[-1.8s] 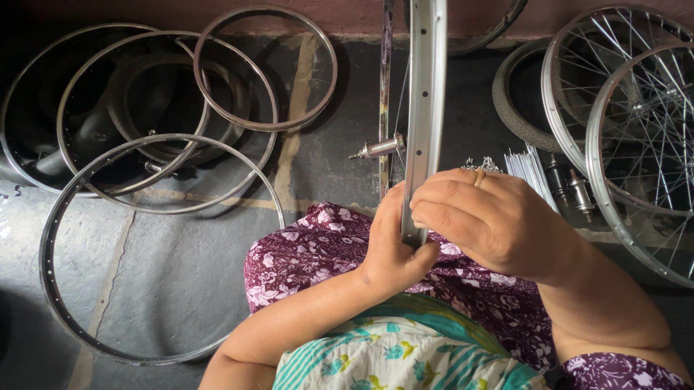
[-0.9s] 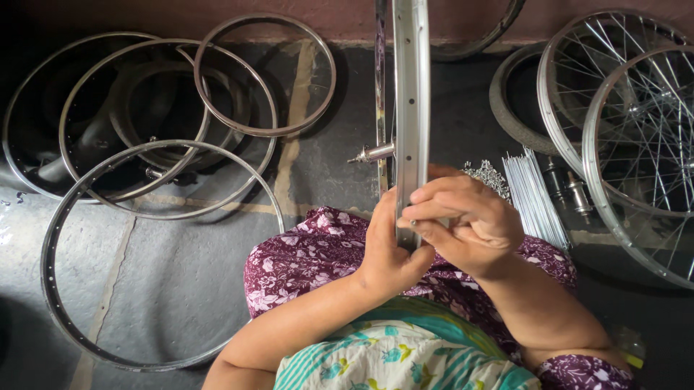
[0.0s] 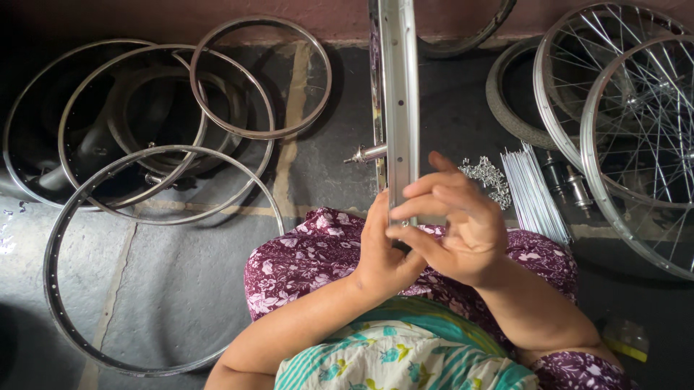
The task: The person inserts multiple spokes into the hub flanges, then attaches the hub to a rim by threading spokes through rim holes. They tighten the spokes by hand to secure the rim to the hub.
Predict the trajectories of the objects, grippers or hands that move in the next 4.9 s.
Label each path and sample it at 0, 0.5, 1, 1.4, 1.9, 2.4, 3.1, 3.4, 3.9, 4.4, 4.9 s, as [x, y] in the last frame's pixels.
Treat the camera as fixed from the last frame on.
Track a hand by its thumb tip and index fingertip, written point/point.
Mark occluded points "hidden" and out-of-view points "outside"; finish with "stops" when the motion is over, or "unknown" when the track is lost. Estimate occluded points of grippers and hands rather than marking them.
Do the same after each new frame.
silver bicycle rim with hub and partly laced spokes: [400, 121] [402, 119] [367, 128] [368, 129] [382, 115] [392, 99] [406, 111] [407, 113] [418, 116] [415, 128] [414, 135]
left hand: [424, 237]/[406, 194] [430, 235]/[415, 199] [388, 237]/[385, 191] [390, 239]/[389, 200] [398, 165]/[392, 113] [402, 205]/[397, 177] [417, 230]/[414, 199] [417, 237]/[414, 211] [416, 236]/[418, 204] [408, 237]/[419, 205] [422, 225]/[422, 206]
right hand: [400, 231]/[434, 186] [396, 229]/[414, 224] [432, 157]/[438, 150] [398, 158]/[413, 167] [418, 160]/[423, 161] [421, 168]/[418, 161] [414, 162]/[402, 168] [417, 154]/[406, 159] [419, 162]/[407, 159] [438, 158]/[428, 168] [492, 182]/[487, 179]

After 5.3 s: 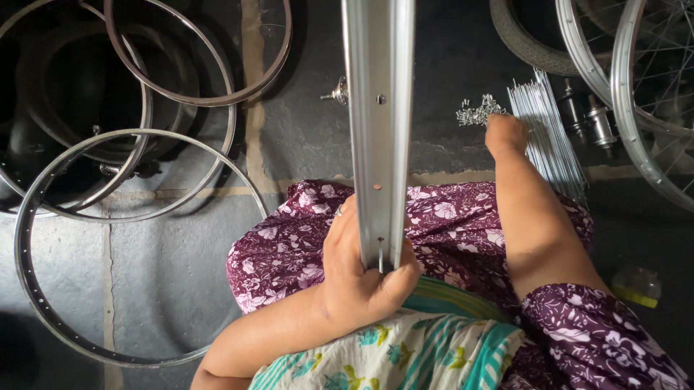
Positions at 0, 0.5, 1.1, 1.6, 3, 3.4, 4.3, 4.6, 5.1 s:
silver bicycle rim with hub and partly laced spokes: [380, 119] [393, 116] [427, 128] [421, 131] [350, 159] [315, 149] [353, 143] [363, 140] [364, 154]
left hand: [408, 257]/[402, 238] [412, 248]/[406, 227] [438, 263]/[423, 229] [433, 264]/[421, 229] [377, 250]/[374, 223] [352, 233]/[348, 207] [378, 253]/[373, 233] [384, 253]/[378, 231] [389, 237]/[383, 220]
right hand: [488, 125]/[487, 121] [462, 129]/[465, 125] [409, 286]/[411, 294] [406, 295]/[407, 300] [435, 171]/[428, 163] [391, 168]/[381, 158] [385, 165]/[373, 158] [384, 164]/[376, 155] [390, 172]/[385, 159]

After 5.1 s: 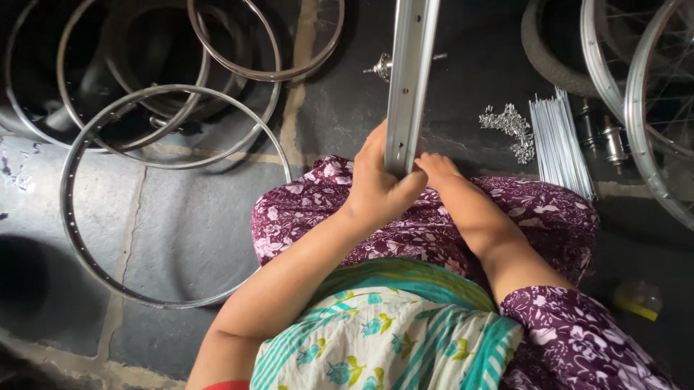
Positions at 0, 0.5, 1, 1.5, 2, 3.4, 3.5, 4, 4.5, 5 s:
silver bicycle rim with hub and partly laced spokes: [407, 85] [411, 114] [411, 91] [432, 52] [451, 54] [449, 71] [447, 72] [452, 73] [452, 76] [460, 77]
left hand: [415, 167]/[413, 147] [423, 155]/[417, 137] [428, 128]/[422, 114] [437, 160]/[429, 131] [424, 198]/[419, 159] [425, 205]/[413, 173] [422, 209]/[413, 171] [429, 206]/[417, 171] [429, 208]/[419, 174] [438, 211]/[422, 176]
right hand: [412, 158]/[408, 147] [414, 180]/[413, 167] [403, 192]/[402, 177] [450, 182]/[447, 175] [457, 219]/[463, 204] [412, 205]/[420, 196] [412, 207]/[418, 197] [406, 206]/[414, 197] [395, 211]/[411, 200] [419, 218]/[420, 207]

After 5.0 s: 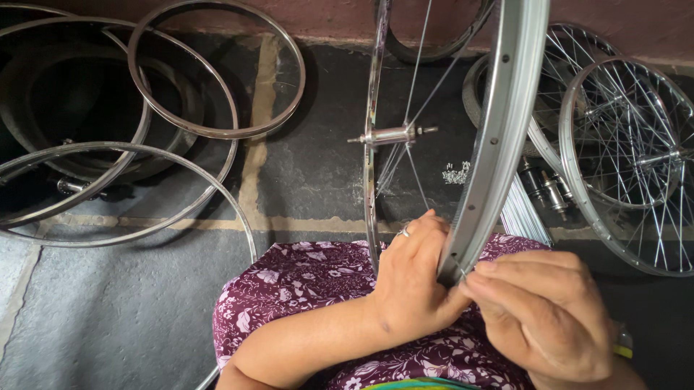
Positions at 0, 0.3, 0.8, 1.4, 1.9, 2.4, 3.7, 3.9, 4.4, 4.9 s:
silver bicycle rim with hub and partly laced spokes: [490, 136] [482, 134] [483, 135] [485, 133] [481, 132] [478, 132] [473, 127] [479, 129] stops
left hand: [485, 281]/[455, 240] [472, 275]/[449, 229] [467, 278]/[454, 230] [473, 271]/[456, 229] [463, 270]/[449, 232] [455, 268]/[446, 227] [450, 261]/[440, 227] [462, 265]/[443, 229] [459, 268]/[446, 232] [450, 270]/[443, 230]
right hand: [468, 292]/[479, 281] [462, 278]/[475, 278] [456, 286]/[470, 285] [456, 277]/[460, 269] [441, 286]/[459, 267] [461, 273]/[497, 286] [461, 297]/[449, 278] [456, 287]/[474, 272] [458, 284]/[489, 270] [441, 283]/[488, 277]

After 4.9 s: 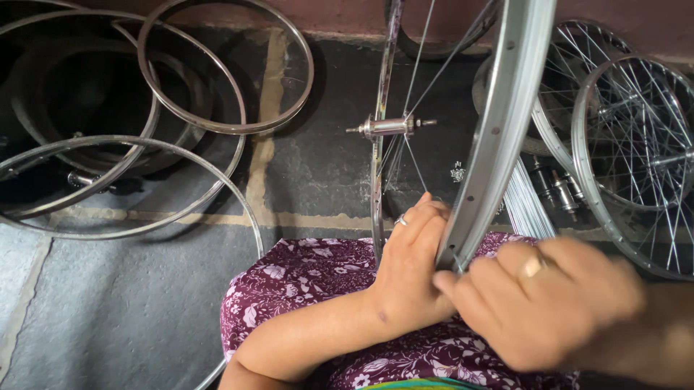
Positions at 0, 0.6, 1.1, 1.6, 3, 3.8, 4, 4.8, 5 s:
silver bicycle rim with hub and partly laced spokes: [493, 130] [366, 109] [368, 106] [429, 84] [505, 102] [505, 114] [499, 114] [511, 122] [519, 128]
left hand: [462, 270]/[455, 229] [391, 216]/[390, 179] [395, 223]/[400, 186] [432, 137]/[418, 89] [506, 224]/[493, 217] [503, 228]/[489, 228] [505, 225]/[493, 224] [512, 233]/[500, 231] [525, 232]/[518, 225]
right hand: [455, 283]/[502, 278] [419, 148]/[426, 152] [395, 122]/[403, 137] [408, 165]/[406, 171] [493, 153]/[487, 159] [492, 154]/[489, 155] [487, 154]/[484, 158] [479, 150]/[470, 153] [474, 163]/[461, 160]

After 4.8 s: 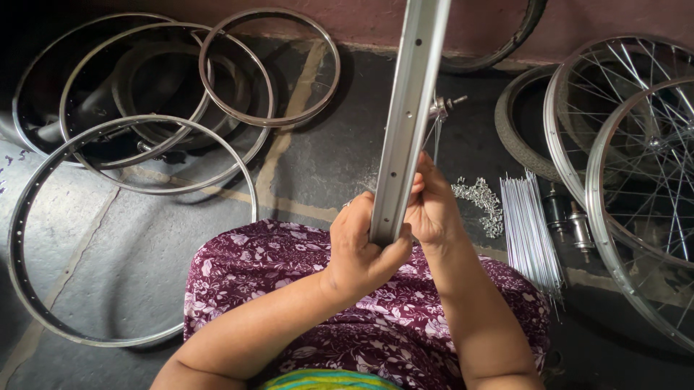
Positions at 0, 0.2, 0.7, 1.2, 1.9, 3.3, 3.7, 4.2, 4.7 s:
silver bicycle rim with hub and partly laced spokes: [408, 121] [401, 125] [384, 149] [380, 140] [387, 121] [405, 110] [399, 110] stops
left hand: [405, 228]/[386, 222] [404, 226]/[391, 215] [388, 229]/[383, 224] [383, 221]/[376, 208] [386, 218]/[379, 206] [414, 232]/[401, 200] [410, 234]/[398, 198] stops
right hand: [424, 154]/[411, 155] [414, 165]/[401, 161] [459, 163]/[458, 160] [456, 198]/[454, 192] [450, 175]/[456, 172] [374, 238]/[371, 231] [385, 245]/[369, 225] [384, 243]/[373, 229] [375, 248]/[371, 228]

